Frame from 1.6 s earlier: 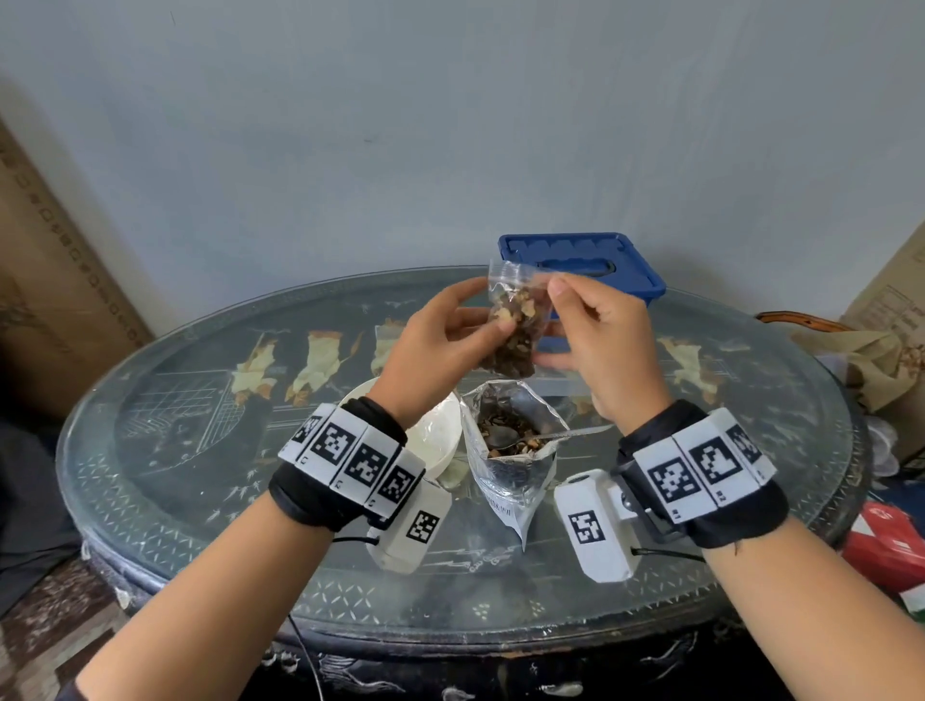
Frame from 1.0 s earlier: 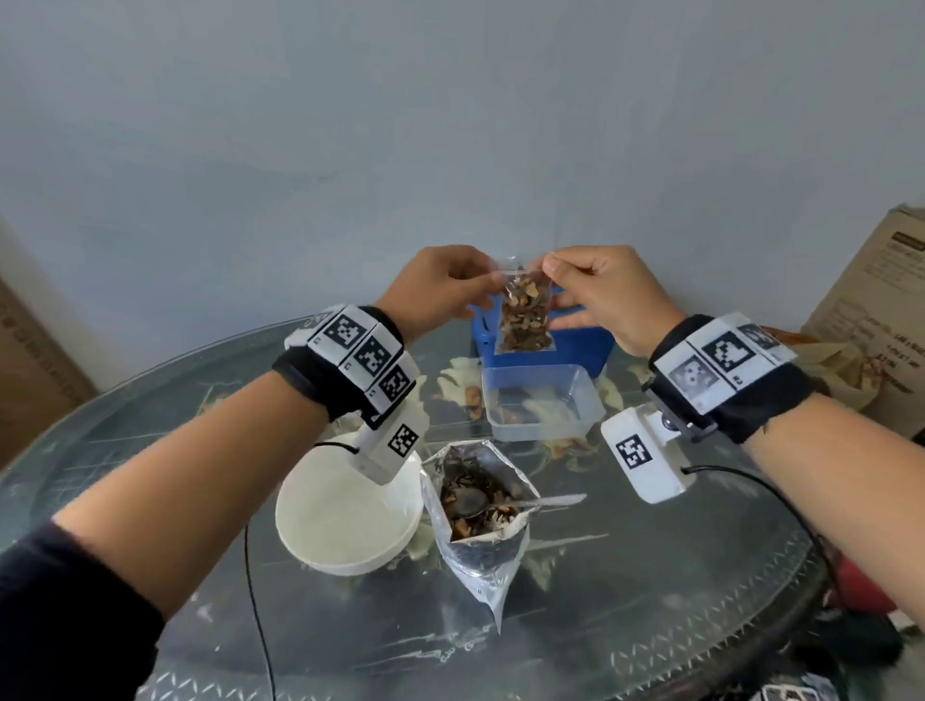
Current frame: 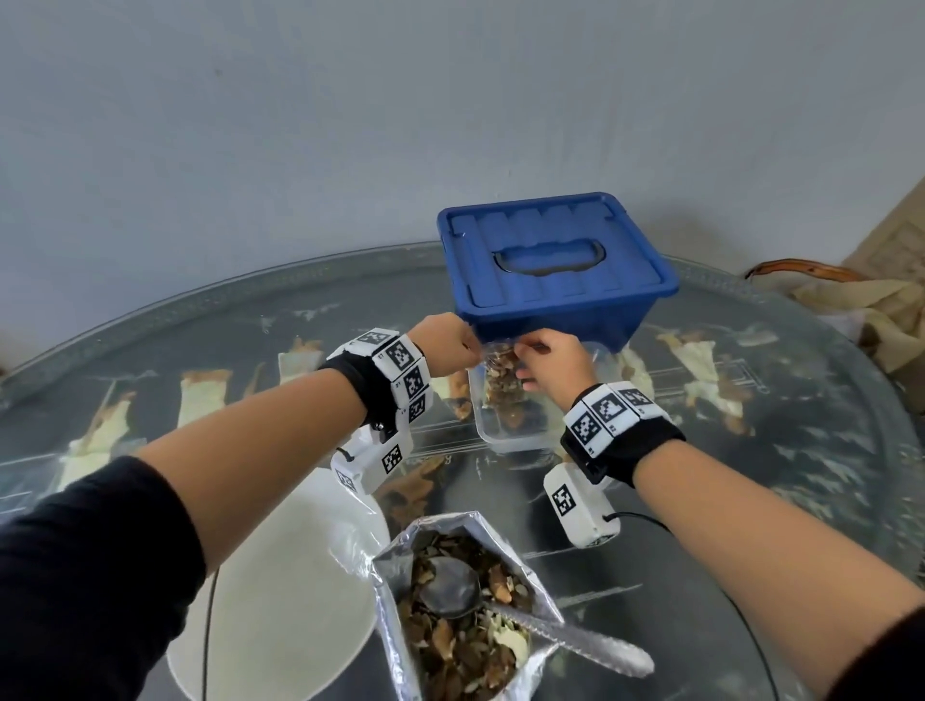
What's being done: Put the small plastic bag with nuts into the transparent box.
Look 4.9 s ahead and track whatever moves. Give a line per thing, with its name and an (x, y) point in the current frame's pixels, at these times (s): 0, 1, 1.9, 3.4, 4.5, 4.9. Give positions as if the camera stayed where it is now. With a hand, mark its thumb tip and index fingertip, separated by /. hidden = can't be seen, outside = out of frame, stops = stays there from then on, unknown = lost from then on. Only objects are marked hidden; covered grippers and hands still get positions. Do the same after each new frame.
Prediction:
small clear zip bag of nuts: (502, 376) (500, 406) stops
small clear zip bag: hidden hidden hidden (404, 586) outside outside
left hand: (475, 353)/(476, 358) (340, 449)/(337, 444) (299, 571)/(303, 553) (295, 600)/(304, 575) outside outside/(372, 599)
right hand: (520, 344)/(510, 344) (564, 481)/(559, 456) (530, 561)/(540, 506) (483, 526)/(476, 607) outside outside

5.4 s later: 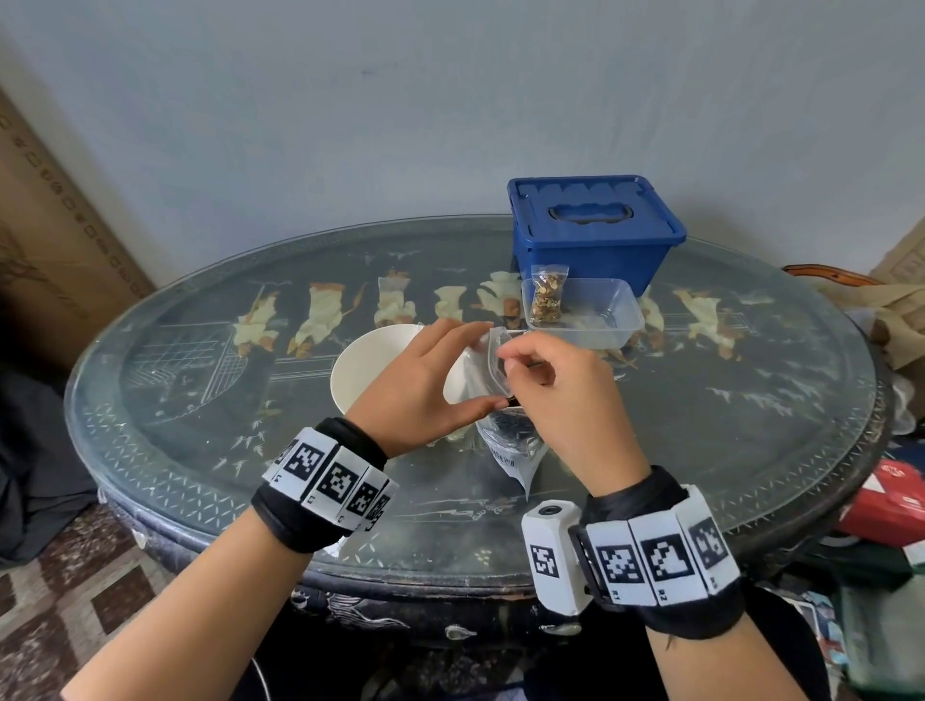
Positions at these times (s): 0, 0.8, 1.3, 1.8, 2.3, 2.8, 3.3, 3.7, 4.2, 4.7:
small clear zip bag: (490, 367) (477, 382) (472, 371) (464, 373) (462, 367) (465, 381) (472, 388) stops
metal spoon: hidden hidden hidden (550, 388) (534, 357) (527, 347) (554, 351) (561, 353) (575, 354) (582, 358)
left hand: (505, 395)/(487, 326) (509, 392)/(491, 348) (496, 387)/(476, 354) (487, 387)/(459, 347) (486, 376)/(459, 335) (494, 391)/(464, 351) (501, 396)/(471, 354) (504, 400)/(472, 356) stops
right hand: (513, 359)/(493, 353) (480, 374)/(480, 365) (495, 357)/(488, 355) (562, 380)/(573, 368) (563, 296)/(545, 309) (536, 339)/(520, 341) (553, 319)/(543, 328) (553, 327)/(557, 343) (588, 317)/(576, 345) (603, 318)/(587, 345)

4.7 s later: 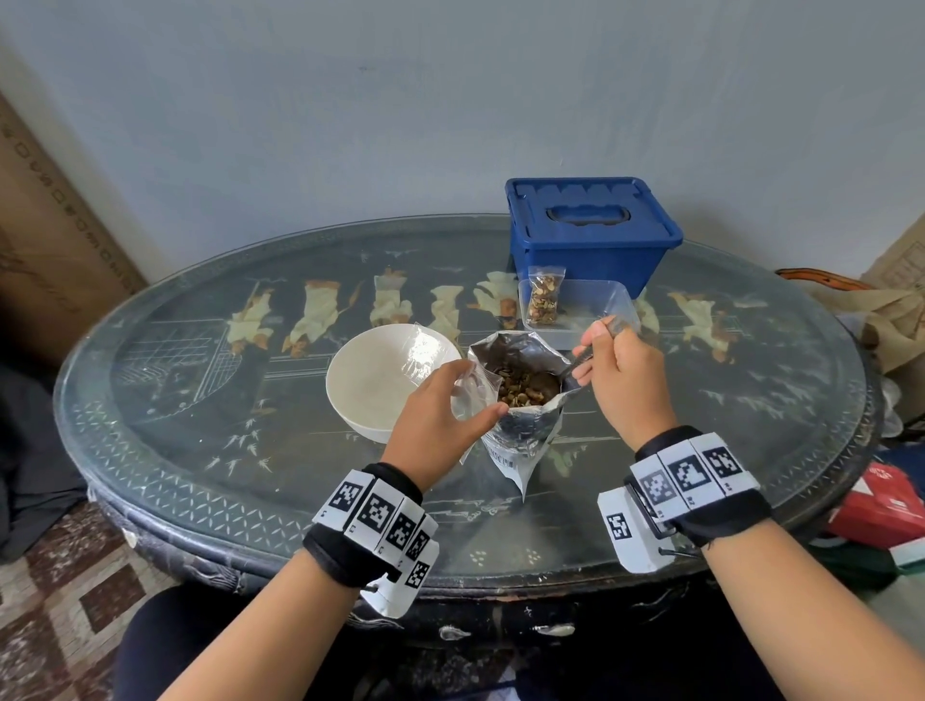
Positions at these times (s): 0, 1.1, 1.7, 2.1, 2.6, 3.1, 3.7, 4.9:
small clear zip bag: (471, 392) (469, 395) (468, 395) (465, 394) (459, 373) (472, 363) (490, 361) (475, 342)
metal spoon: (578, 360) (569, 352) (559, 354) (564, 361) (585, 352) (600, 327) (584, 326) (538, 285)
left hand: (504, 402)/(474, 358) (502, 402)/(472, 357) (498, 403)/(471, 359) (496, 406)/(469, 359) (480, 387)/(460, 339) (496, 379)/(479, 334) (514, 379)/(495, 336) (499, 352)/(478, 313)
right hand: (600, 321)/(584, 348) (591, 314)/(570, 339) (583, 324)/(561, 343) (586, 331)/(564, 350) (634, 318)/(608, 333) (657, 290)/(630, 303) (628, 289)/(602, 306) (561, 241)/(542, 262)

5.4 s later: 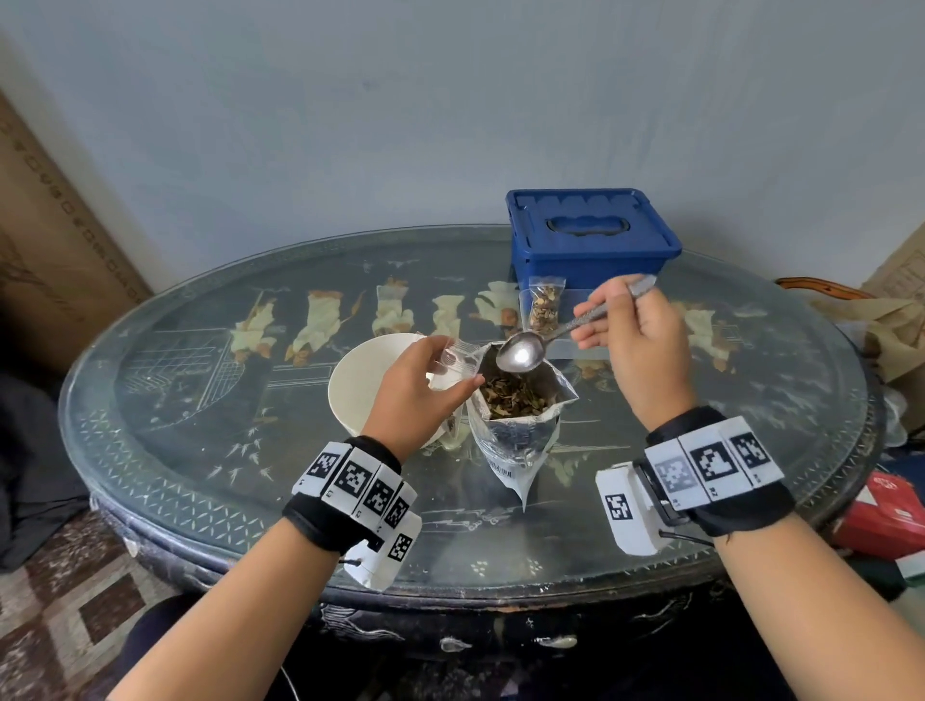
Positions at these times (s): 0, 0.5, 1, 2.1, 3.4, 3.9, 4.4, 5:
small clear zip bag: (455, 373) (460, 382) (462, 384) (466, 388) (456, 375) (474, 375) (489, 372) (501, 371)
metal spoon: (577, 321) (531, 375) (543, 375) (567, 368) (580, 366) (604, 345) (596, 339) (570, 330)
left hand: (477, 375)/(452, 338) (481, 390)/(454, 353) (486, 394)/(456, 352) (490, 396)/(463, 351) (479, 369)/(462, 340) (493, 390)/(478, 344) (510, 391)/(498, 339) (521, 394)/(505, 334)
right hand: (615, 281)/(592, 303) (540, 370)/(525, 370) (558, 352)/(543, 374) (593, 319)/(573, 351) (625, 325)/(601, 346) (667, 301)/(638, 322) (649, 295)/(622, 316) (609, 279)/(583, 308)

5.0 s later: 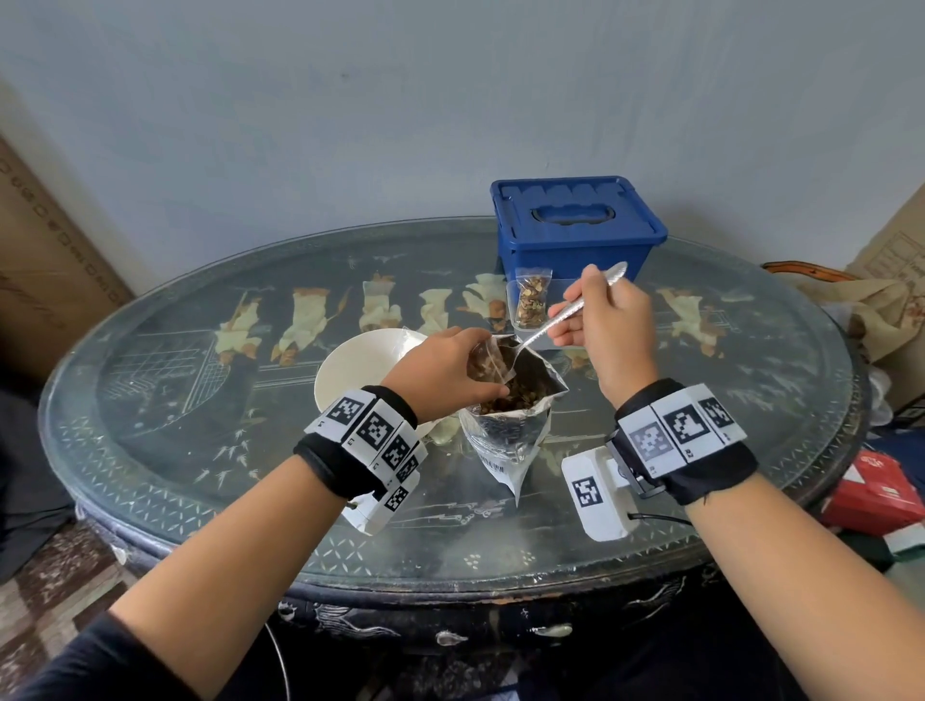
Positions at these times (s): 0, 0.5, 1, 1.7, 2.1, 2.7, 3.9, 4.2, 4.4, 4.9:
small clear zip bag: (487, 363) (456, 362) (443, 380) (451, 386) (454, 387) (456, 386) (450, 380) (451, 377) (456, 375) (476, 367)
metal spoon: (555, 319) (526, 292) (525, 349) (522, 377) (529, 371) (541, 355) (563, 351) (578, 349) (588, 341) (575, 327)
left hand: (508, 385)/(491, 326) (481, 372)/(458, 339) (473, 388)/(443, 354) (477, 393)/(447, 360) (479, 395)/(447, 359) (481, 396)/(450, 361) (476, 391)/(450, 352) (476, 389)/(453, 345) (481, 391)/(458, 344) (500, 388)/(483, 347)
right hand: (592, 266)/(567, 296) (559, 240)/(539, 267) (535, 323)/(525, 341) (524, 351)/(517, 368) (537, 338)/(530, 368) (562, 305)/(547, 338) (605, 309)/(578, 332) (631, 305)/(603, 328) (647, 297)/(618, 319) (635, 273)/(603, 301)

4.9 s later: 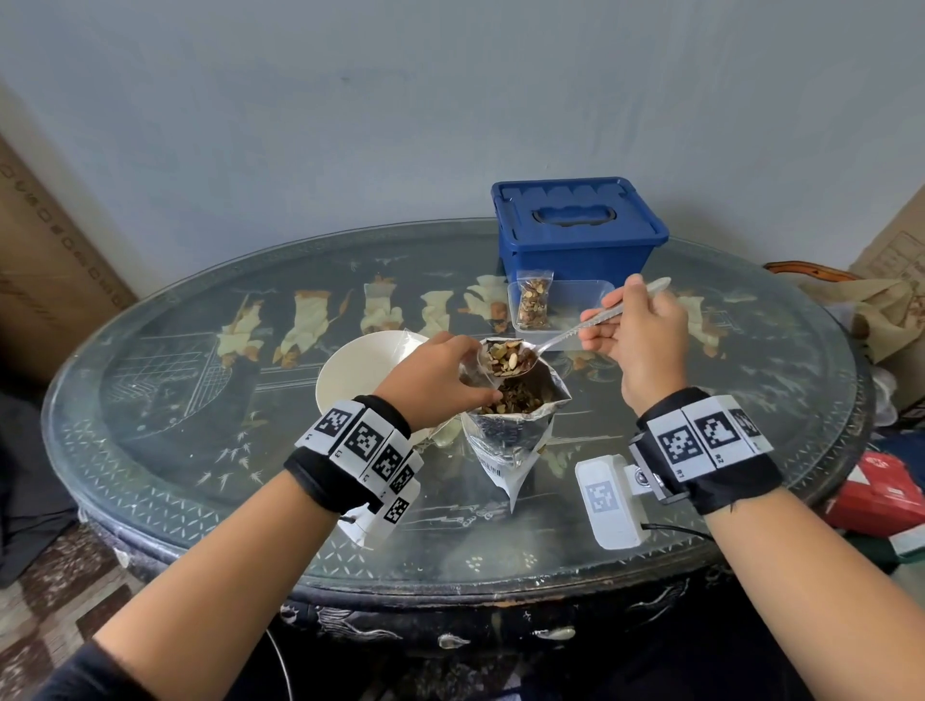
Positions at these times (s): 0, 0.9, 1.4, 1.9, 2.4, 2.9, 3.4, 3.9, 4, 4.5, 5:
small clear zip bag: (477, 369) (484, 363) (465, 369) (440, 388) (448, 391) (451, 390) (454, 384) (459, 382) (460, 380) (479, 367) (472, 366)
metal spoon: (577, 328) (544, 307) (576, 283) (522, 361) (534, 377) (554, 366) (582, 356) (587, 345) (586, 346) (571, 320) (557, 310)
left hand: (501, 390)/(484, 349) (505, 382)/(481, 338) (491, 378)/(469, 345) (464, 383)/(436, 360) (478, 395)/(448, 367) (478, 396)/(449, 365) (478, 395)/(451, 354) (481, 392)/(458, 348) (483, 391)/(460, 349) (501, 380)/(476, 335) (498, 376)/(472, 336)
right hand: (636, 274)/(604, 302) (569, 252)/(550, 287) (623, 223)/(598, 253) (531, 346)/(521, 353) (538, 345)/(537, 376) (587, 329)/(561, 353) (637, 313)/(606, 337) (646, 309)/(613, 329) (649, 309)/(616, 328) (617, 272)/(589, 301) (607, 263)/(577, 289)

